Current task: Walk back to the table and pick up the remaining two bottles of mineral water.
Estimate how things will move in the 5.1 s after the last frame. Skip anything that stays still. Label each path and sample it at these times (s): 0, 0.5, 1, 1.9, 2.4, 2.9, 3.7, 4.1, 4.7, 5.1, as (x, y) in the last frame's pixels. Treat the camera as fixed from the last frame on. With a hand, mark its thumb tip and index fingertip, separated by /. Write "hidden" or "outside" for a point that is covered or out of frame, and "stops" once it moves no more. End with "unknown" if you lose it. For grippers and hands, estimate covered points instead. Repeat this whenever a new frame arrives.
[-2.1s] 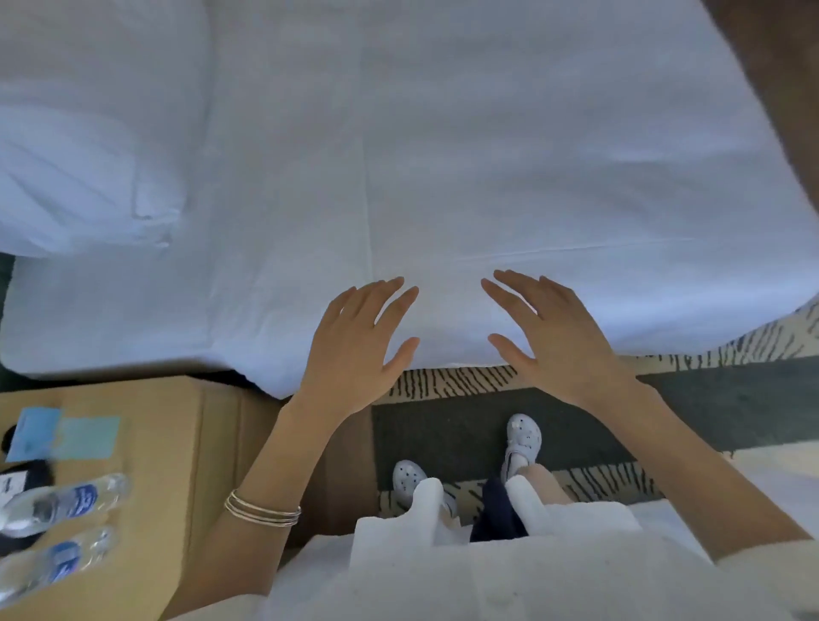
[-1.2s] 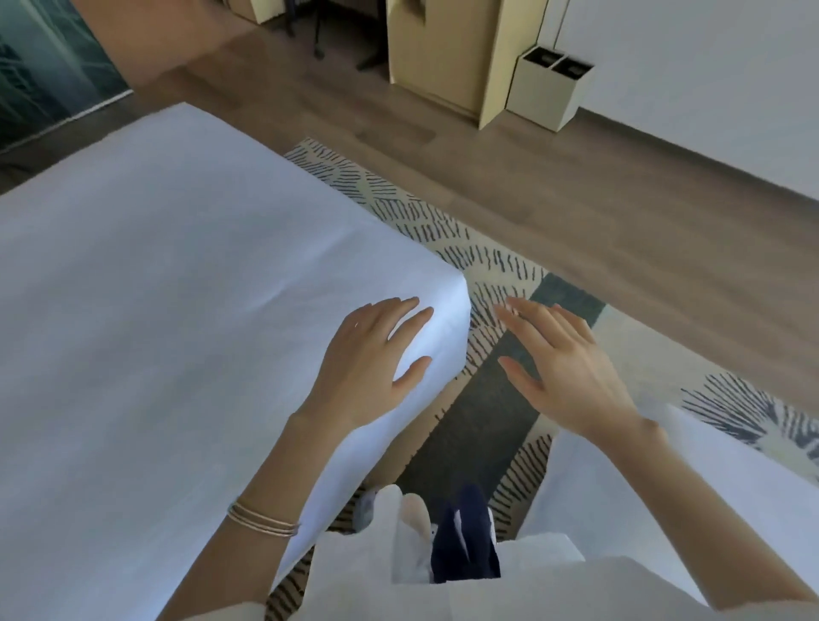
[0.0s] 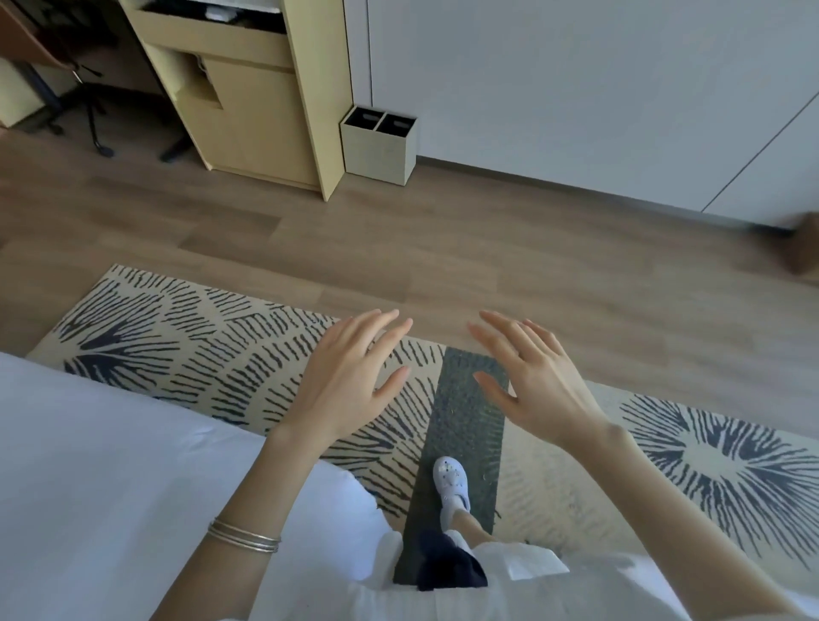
left hand: (407, 361)/(403, 322) (415, 223)/(401, 205) (318, 173)/(312, 165) (189, 51)/(183, 51) (147, 14)/(140, 14) outside outside outside outside outside
right hand: (478, 370)/(475, 326) (469, 203)/(459, 179) (360, 164)/(349, 148) (230, 58)/(215, 41) (176, 8)/outside outside outside outside outside outside

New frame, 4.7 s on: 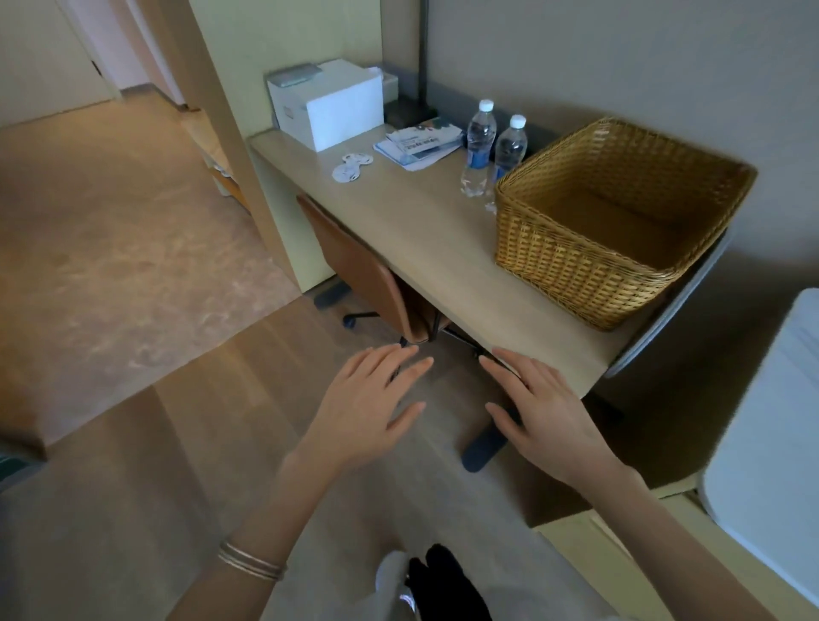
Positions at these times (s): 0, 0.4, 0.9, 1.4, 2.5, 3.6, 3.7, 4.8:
clear water bottle with blue label: (507, 161) (507, 161) (507, 161) (507, 161) (507, 158) (473, 192) stops
clear water bottle with blue label: (477, 150) (477, 150) (477, 150) (477, 150) (477, 150) (477, 150) (480, 146) (432, 181)
left hand: (421, 398)/(423, 361) (405, 321)/(411, 298) (409, 196)/(416, 181) (420, 165)/(431, 158) (436, 213)/(449, 209) (462, 166)/(465, 150) (470, 162)/(469, 147) (429, 196)/(431, 174)
right hand: (489, 410)/(482, 359) (456, 340)/(457, 302) (451, 210)/(455, 182) (452, 181)/(462, 155) (487, 175)/(515, 176) (467, 207)/(490, 200) (469, 206)/(494, 202) (465, 206)/(491, 207)

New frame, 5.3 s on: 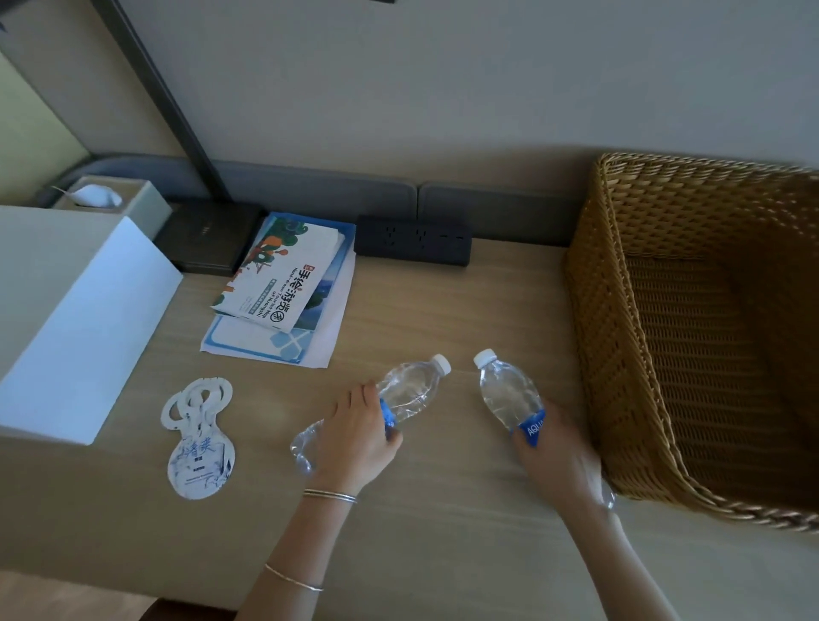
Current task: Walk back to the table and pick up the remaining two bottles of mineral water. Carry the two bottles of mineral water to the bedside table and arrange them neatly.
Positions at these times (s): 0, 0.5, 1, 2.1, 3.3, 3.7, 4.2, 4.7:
clear water bottle with blue label: (535, 425) (528, 456) (557, 610) hidden hidden hidden hidden hidden
clear water bottle with blue label: (372, 414) (384, 413) (422, 468) hidden hidden hidden hidden hidden
left hand: (387, 442)/(371, 408) (408, 439)/(396, 387) (428, 511)/(440, 450) unknown
right hand: (516, 426)/(522, 419) (503, 458)/(547, 413) (532, 590)/(598, 566) unknown

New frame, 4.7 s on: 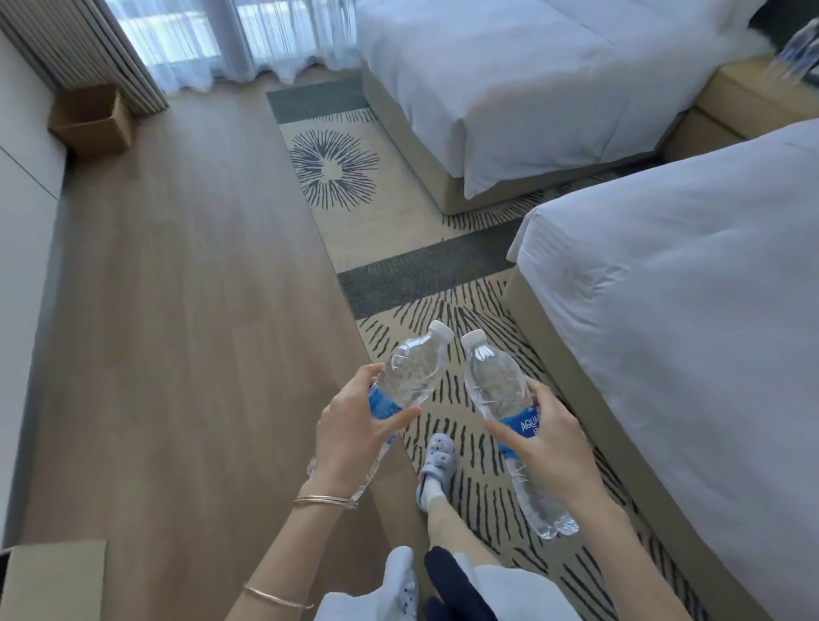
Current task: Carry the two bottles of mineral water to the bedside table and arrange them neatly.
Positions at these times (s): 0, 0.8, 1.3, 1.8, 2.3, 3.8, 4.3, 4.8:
clear water bottle with blue label: (516, 428) (526, 179) (517, 90) (565, 50) (619, 24) outside outside outside
clear water bottle with blue label: (386, 403) (445, 160) (459, 81) (518, 41) (576, 11) outside outside outside
left hand: (423, 407)/(389, 367) (465, 166)/(448, 149) (472, 88)/(464, 74) (531, 47)/(526, 36) (586, 16)/(584, 5) outside outside outside
right hand: (482, 422)/(514, 378) (504, 178)/(528, 166) (502, 89)/(527, 85) (553, 51)/(575, 50) (608, 22)/(633, 26) outside outside outside

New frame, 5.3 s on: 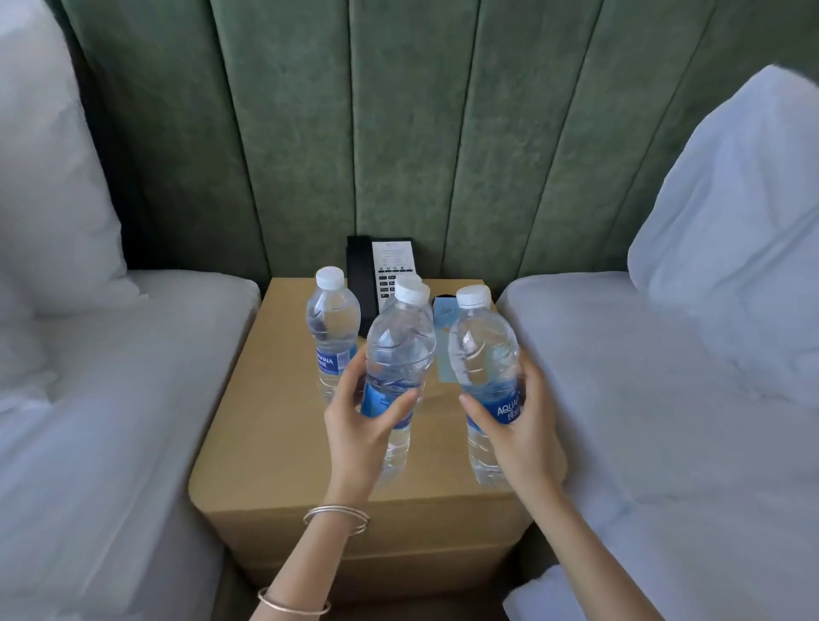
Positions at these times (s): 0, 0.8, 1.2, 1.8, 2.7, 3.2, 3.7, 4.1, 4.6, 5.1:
clear water bottle with blue label: (489, 388) (510, 371) (529, 360) (529, 368) stops
clear water bottle with blue label: (394, 382) (447, 389) (476, 367) stops
clear water bottle with blue label: (334, 338) (334, 338) (334, 338) (334, 338) (334, 338) (319, 310) (305, 312) (285, 318) (282, 315) (277, 309)
clear water bottle with blue label: (407, 284) (407, 284) (407, 284) (407, 284) (407, 284) (407, 284) (407, 284) (405, 314) (351, 299) (334, 300)
left hand: (415, 392)/(385, 351) (470, 401)/(429, 357) (498, 381)/(457, 345) (487, 397)/(455, 352) (340, 416)/(309, 373) (340, 365)/(315, 334) (328, 364)/(296, 337) (316, 373)/(280, 346) (307, 374)/(272, 339) (303, 366)/(268, 336)
right hand: (455, 398)/(497, 351) (483, 375)/(530, 343) (505, 379)/(550, 346) (520, 463)/(523, 437) (376, 452)/(373, 416) (352, 435)/(350, 408) (393, 409)/(396, 402) (384, 383)/(408, 361) (333, 369)/(358, 328) (322, 371)/(344, 333)

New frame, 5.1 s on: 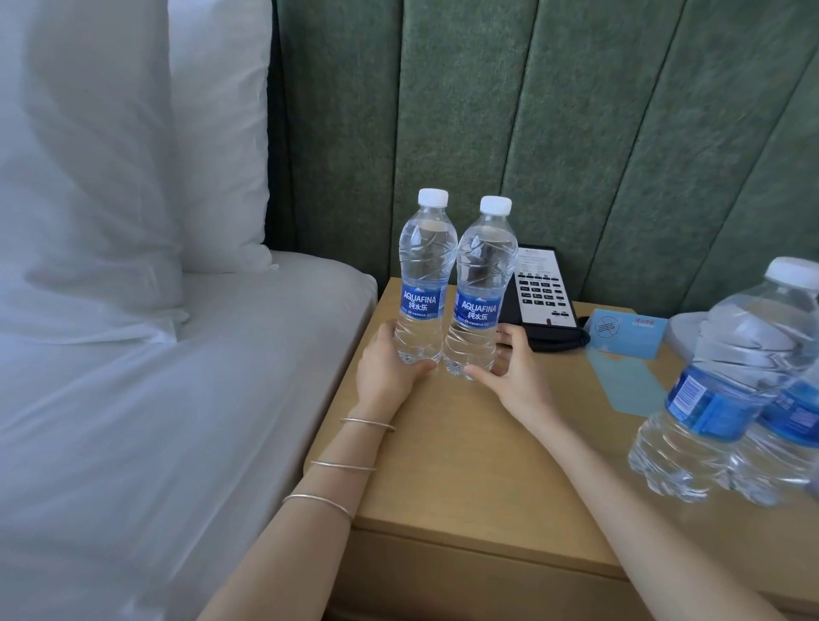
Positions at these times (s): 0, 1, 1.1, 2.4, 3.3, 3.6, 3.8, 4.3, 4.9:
clear water bottle with blue label: (724, 383) (724, 383) (724, 383) (557, 313) (550, 305) (549, 306) (549, 306) (544, 301) (540, 297)
left hand: (434, 361)/(398, 321) (509, 443)/(478, 394) (542, 460)/(518, 410) (513, 451)/(501, 405) (513, 451)/(501, 406) (514, 451)/(500, 406) (514, 452)/(500, 407) (512, 453)/(501, 408) (525, 458)/(501, 411)
right hand: (461, 369)/(491, 328) (554, 413)/(568, 362) (620, 436)/(629, 397) (522, 384)/(556, 341) (526, 387)/(558, 330) (523, 387)/(558, 328) (515, 386)/(564, 327) (522, 379)/(561, 324) (513, 371)/(560, 312)

